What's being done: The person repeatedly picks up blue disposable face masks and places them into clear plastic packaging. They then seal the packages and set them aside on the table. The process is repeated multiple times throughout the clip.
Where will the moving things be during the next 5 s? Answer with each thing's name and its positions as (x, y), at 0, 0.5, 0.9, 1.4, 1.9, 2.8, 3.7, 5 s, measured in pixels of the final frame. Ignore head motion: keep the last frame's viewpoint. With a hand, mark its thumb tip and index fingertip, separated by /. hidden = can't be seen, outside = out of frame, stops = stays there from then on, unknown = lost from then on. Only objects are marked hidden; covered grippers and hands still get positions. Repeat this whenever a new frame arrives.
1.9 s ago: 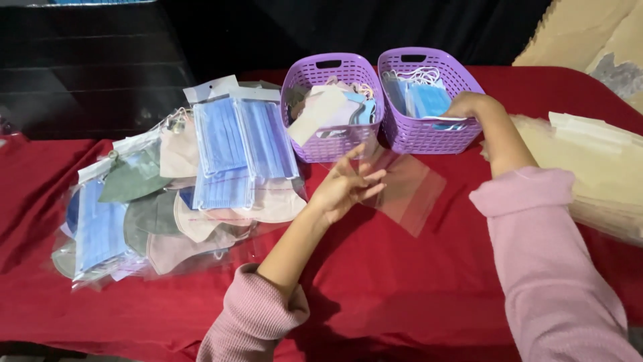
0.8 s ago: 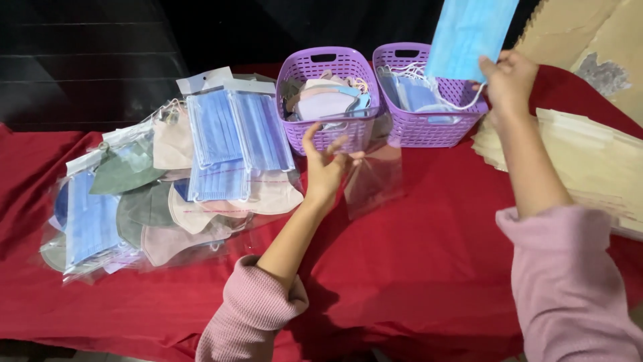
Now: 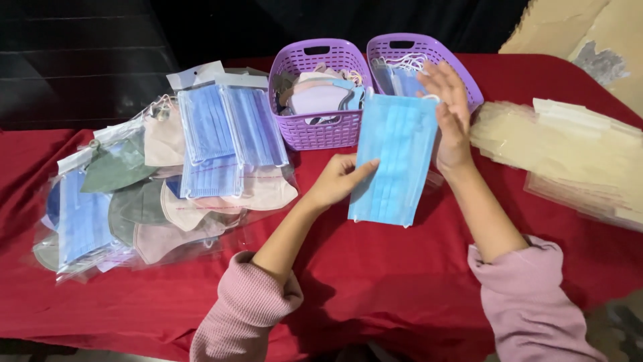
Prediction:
bright blue face mask: (393, 159) (413, 130) (447, 125) (416, 167) (403, 178) (393, 178) (399, 186) (394, 190)
clear plastic bag with white header: (430, 181) (390, 159) (358, 142) (342, 132) (347, 128) (347, 120) (354, 124) (354, 122)
left hand: (379, 164)/(368, 184) (374, 158)/(366, 123) (346, 137)/(311, 95) (333, 126)/(327, 115) (342, 129)/(333, 115) (348, 135)/(331, 109) (365, 145)/(352, 114) (358, 142)/(350, 109)
right hand: (441, 100)/(441, 60) (433, 102)/(435, 105) (449, 110)/(448, 113) (410, 134)/(411, 127) (392, 145)/(394, 141) (389, 142)/(389, 133) (381, 149)/(381, 143) (381, 149)/(377, 152)

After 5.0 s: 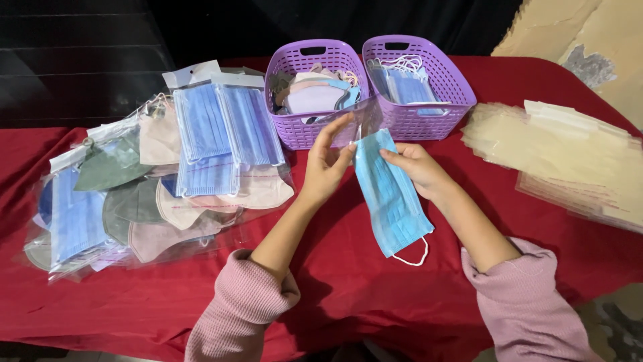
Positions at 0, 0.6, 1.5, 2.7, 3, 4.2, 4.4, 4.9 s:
bright blue face mask: (390, 192) (387, 179) (389, 169) (365, 126) (366, 122) (373, 128) (369, 128) (367, 130)
clear plastic bag with white header: (352, 126) (349, 132) (347, 130) (336, 113) (339, 114) (343, 126) stops
left hand: (356, 145)/(348, 113) (356, 151)/(353, 126) (365, 166)/(367, 140) (352, 151)/(348, 125) (357, 158)/(355, 130) (347, 141)/(314, 103) (349, 145)/(323, 106) (336, 141)/(277, 131)
right hand: (378, 152)/(374, 156) (386, 144)/(383, 150) (387, 147)/(385, 153) (396, 139)/(395, 135) (391, 147)/(393, 137) (390, 142)/(396, 126) stops

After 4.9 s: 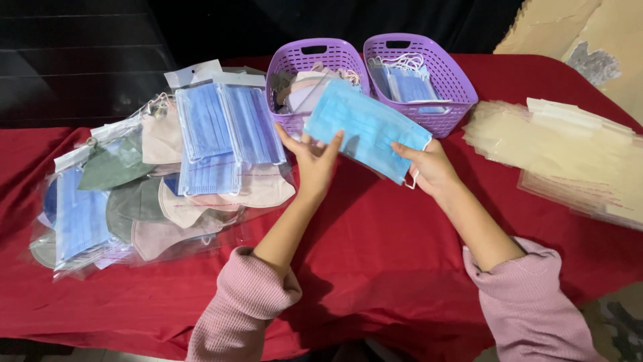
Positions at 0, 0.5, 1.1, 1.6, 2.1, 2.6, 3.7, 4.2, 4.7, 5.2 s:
bright blue face mask: (368, 130) (366, 134) (364, 128) (362, 128) (360, 129) (366, 126) (338, 115) (342, 118) (356, 126) (359, 129)
clear plastic bag with white header: (344, 125) (343, 128) (341, 121) (347, 122) (348, 123) (354, 122) (329, 113) (335, 115) (348, 123) (350, 125)
left hand: (336, 141)/(278, 131) (319, 128)/(253, 122) (328, 132)/(256, 115) (332, 137)/(263, 116) (331, 135)/(264, 121) (323, 132)/(326, 134) (310, 128)/(294, 120) (315, 131)/(303, 125) (326, 131)/(313, 126) (330, 135)/(317, 127)
right hand: (389, 142)/(395, 127) (392, 141)/(397, 132) (393, 141)/(401, 128) (391, 145)/(401, 129) (389, 153)/(397, 137) (390, 146)/(401, 131) (398, 135)/(400, 131) (396, 143)/(398, 136) (407, 136)/(417, 137) (408, 129)/(448, 102)

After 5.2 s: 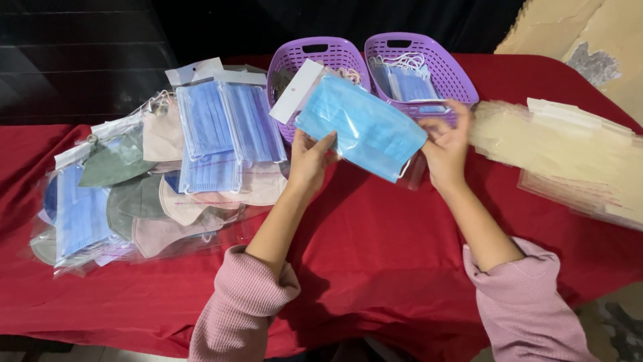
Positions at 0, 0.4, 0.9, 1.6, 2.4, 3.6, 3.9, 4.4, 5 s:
bright blue face mask: (361, 128) (351, 131) (388, 105) (377, 116) (360, 114) (358, 110) (360, 108) (372, 111) (368, 110)
clear plastic bag with white header: (352, 124) (344, 124) (386, 103) (376, 115) (359, 113) (357, 106) (358, 105) (370, 107) (366, 106)
left hand: (332, 134)/(319, 125) (331, 133)/(296, 114) (372, 156)/(354, 126) (377, 165)/(372, 142) (355, 152)/(358, 149) (355, 159)/(356, 152) (357, 159)/(360, 150) (375, 159)/(342, 132) (365, 151)/(349, 133)
right hand: (410, 128)/(450, 101) (386, 156)/(385, 141) (408, 141)/(412, 137) (397, 148)/(395, 145) (378, 155)/(389, 140) (381, 157)/(381, 138) (399, 146)/(391, 139) (409, 140)/(406, 141) (402, 144)/(399, 146)

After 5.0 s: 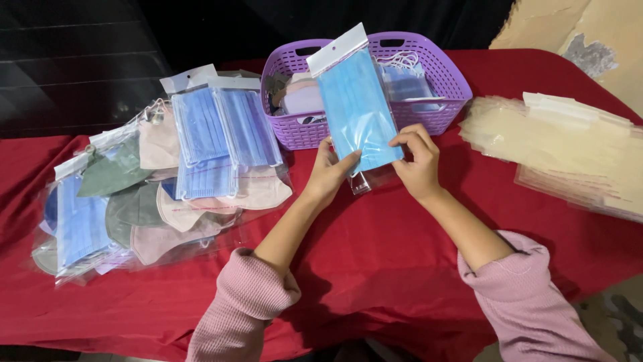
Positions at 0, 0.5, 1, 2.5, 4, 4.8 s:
bright blue face mask: (360, 111) (276, 91) (239, 120) (236, 127) stops
clear plastic bag with white header: (358, 107) (273, 89) (239, 118) (236, 125) stops
clear plastic bag with white header: hidden hidden (541, 134) (327, 148) (334, 156) (328, 161)
pale blue face mask: (408, 83) (408, 83) (408, 83) (408, 83) (416, 63) (374, 101)
left hand: (359, 152)/(343, 134) (286, 115)/(255, 97) (242, 129)/(219, 106) (372, 171)/(365, 155) (346, 155)/(333, 132) (313, 133)/(306, 119)
right hand: (395, 143)/(392, 145) (396, 137)/(392, 133) (466, 112)/(472, 103) (365, 174)/(350, 174) (447, 71)/(446, 69) (404, 122)/(405, 120)

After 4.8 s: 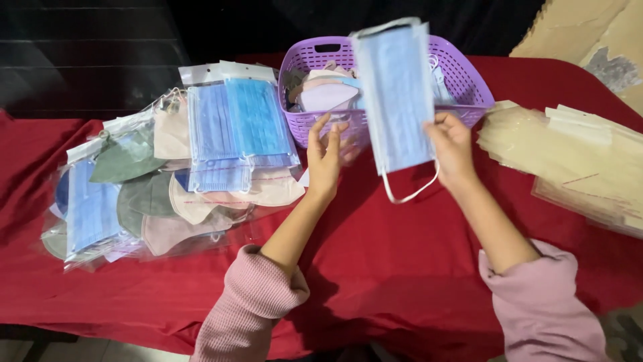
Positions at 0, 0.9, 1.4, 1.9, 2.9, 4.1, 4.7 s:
clear plastic bag with white header: (347, 156) (345, 148) (349, 140) (349, 139) (354, 143) (353, 147) (347, 147)
pale blue face mask: (396, 99) (399, 165) (427, 162) (408, 187) (400, 193) (406, 188) (404, 178)
left hand: (334, 126)/(327, 113) (378, 156)/(366, 133) (351, 139)/(327, 107) (357, 137)/(337, 111) (370, 144)/(375, 121) (376, 151)/(377, 137) (373, 149)/(375, 136)
right hand: (425, 122)/(426, 119) (424, 135)/(430, 106) (444, 117)/(440, 121) (404, 143)/(405, 144) (391, 150)/(390, 159) (398, 150)/(398, 158) (399, 148)/(399, 151)

